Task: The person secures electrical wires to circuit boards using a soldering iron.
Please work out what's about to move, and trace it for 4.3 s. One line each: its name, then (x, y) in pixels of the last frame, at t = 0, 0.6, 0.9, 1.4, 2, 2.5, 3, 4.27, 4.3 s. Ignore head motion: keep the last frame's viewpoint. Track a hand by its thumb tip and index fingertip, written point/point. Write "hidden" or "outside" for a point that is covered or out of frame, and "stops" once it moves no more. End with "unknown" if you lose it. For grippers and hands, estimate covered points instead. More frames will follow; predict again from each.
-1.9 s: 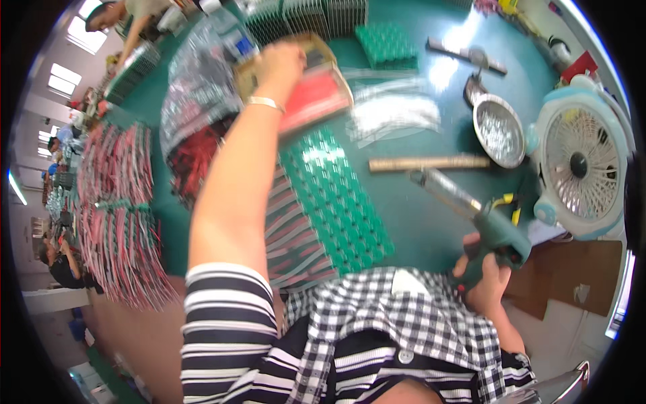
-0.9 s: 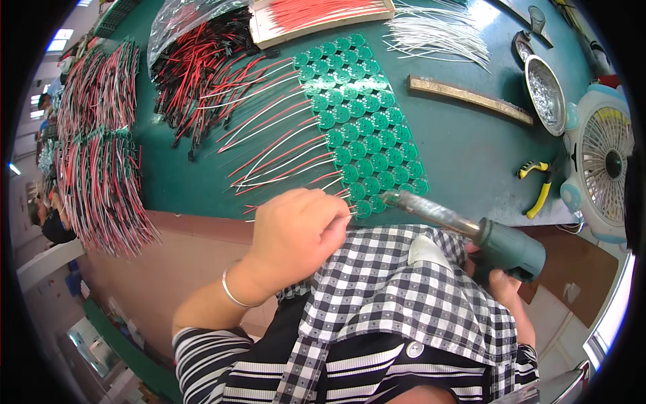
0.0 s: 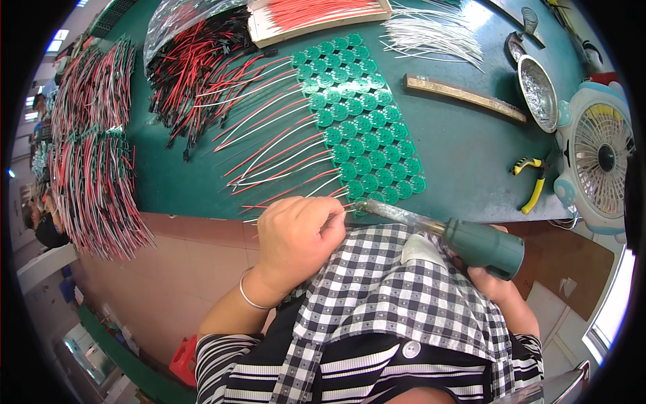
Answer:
green soldering gun: (461, 236) (473, 239) (469, 233) (458, 228) (454, 227) (575, 164) (580, 137) (572, 104) (568, 100)
right hand: (461, 268)/(457, 244) (465, 270)/(460, 254) (469, 270)/(460, 245) (458, 258)/(451, 241) (459, 257)/(451, 239) (565, 186)/(564, 165) (573, 168)/(571, 143) (578, 147)/(557, 109) (576, 145)/(557, 110)

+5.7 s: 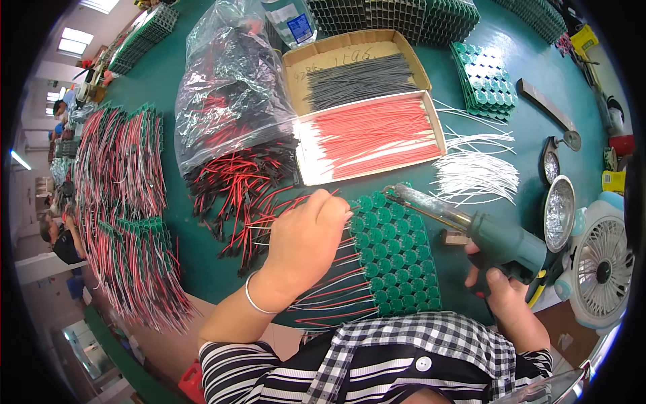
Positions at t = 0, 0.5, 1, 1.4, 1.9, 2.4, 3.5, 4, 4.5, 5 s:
green soldering gun: (485, 232) (457, 245) (443, 246) (441, 247) (456, 245) (445, 249) (494, 248) (496, 247) (472, 265) (452, 268)
red and black connector wire: (290, 204) (292, 202) (288, 204) (289, 204) (290, 204) (292, 204) (319, 211) stops
right hand: (492, 270)/(480, 238) (458, 282)/(455, 247) (445, 282)/(445, 252) (444, 285)/(437, 266) (454, 282)/(450, 251) (449, 281)/(448, 255) (489, 290)/(485, 250) (490, 287)/(482, 248) (462, 302)/(459, 285) (456, 294)/(448, 283)

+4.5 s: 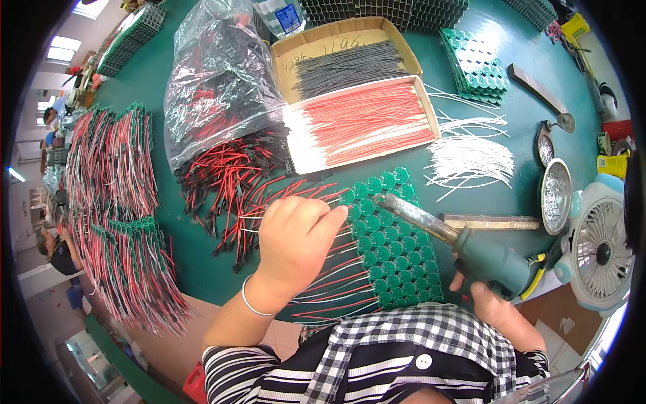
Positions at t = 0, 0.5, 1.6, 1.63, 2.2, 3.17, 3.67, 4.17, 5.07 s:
green soldering gun: (469, 247) (449, 251) (453, 250) (451, 250) (448, 249) (533, 230) (588, 238) hidden (518, 223)
left hand: (328, 222)/(340, 213) (333, 221)/(345, 213) (338, 220)/(348, 212) (337, 220)/(348, 212) (346, 223)/(353, 214) (345, 219)/(353, 211) (343, 201)/(348, 176) (314, 189)/(320, 171) (304, 177)/(306, 174)
right hand: (461, 286)/(457, 270) (454, 279)/(445, 268) (457, 278)/(449, 264) (457, 278)/(449, 265) (456, 278)/(448, 266) (520, 273)/(520, 238) unknown

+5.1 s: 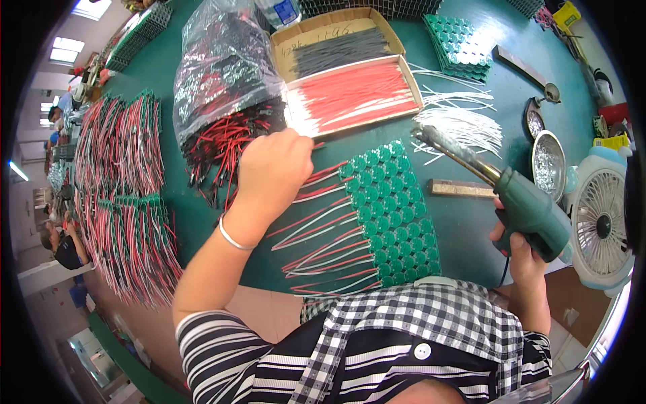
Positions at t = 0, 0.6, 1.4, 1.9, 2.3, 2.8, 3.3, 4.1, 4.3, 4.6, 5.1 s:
green soldering gun: (515, 192) (500, 199) (498, 198) (474, 235) (460, 242) (451, 242) (464, 238) (450, 240) (472, 235) (481, 231) (452, 235)
red and black connector wire: (316, 146) (284, 122) (284, 121) (290, 187) (290, 186) (289, 186) (288, 186) (284, 189) stops
left hand: (300, 155)/(302, 151) (278, 133)/(267, 120) (280, 129)/(283, 117) (340, 203)/(349, 194) (344, 212)/(355, 203) unknown
right hand: (511, 236)/(504, 199) (504, 239)/(493, 203) (500, 241)/(490, 202) (468, 264)/(463, 248) (461, 269)/(455, 259) (456, 270)/(452, 259) (460, 270)/(455, 258) (461, 263)/(456, 249) (458, 272)/(457, 255) (475, 264)/(465, 237) (454, 273)/(453, 250)

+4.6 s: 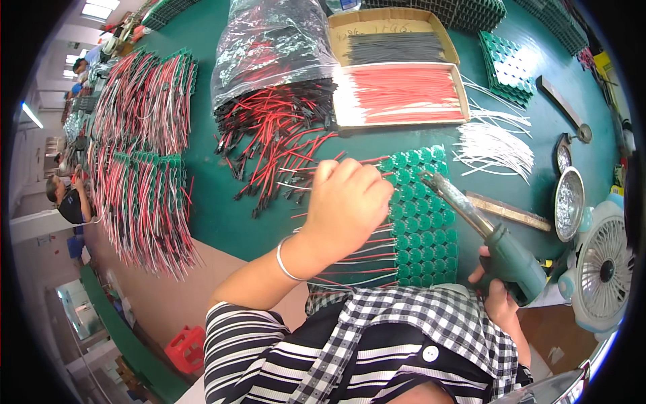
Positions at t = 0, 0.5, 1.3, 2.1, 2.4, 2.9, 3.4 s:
green soldering gun: (502, 246) (471, 247) (505, 250) (566, 242) (541, 233) (525, 231) (477, 165)
red and black connector wire: (312, 172) (312, 169) (311, 170) (331, 170) stops
left hand: (383, 198)/(386, 192) (382, 192)/(388, 191) (378, 190)/(386, 191) (356, 220)/(353, 215) (361, 225)/(360, 216) (354, 225)/(367, 212) (292, 217)/(303, 191)
right hand: (492, 279)/(484, 250) (466, 285)/(470, 262) (494, 280)/(497, 257) (551, 265)/(559, 241) (532, 266)/(534, 232) (518, 265)/(509, 229) (486, 202)/(459, 178)

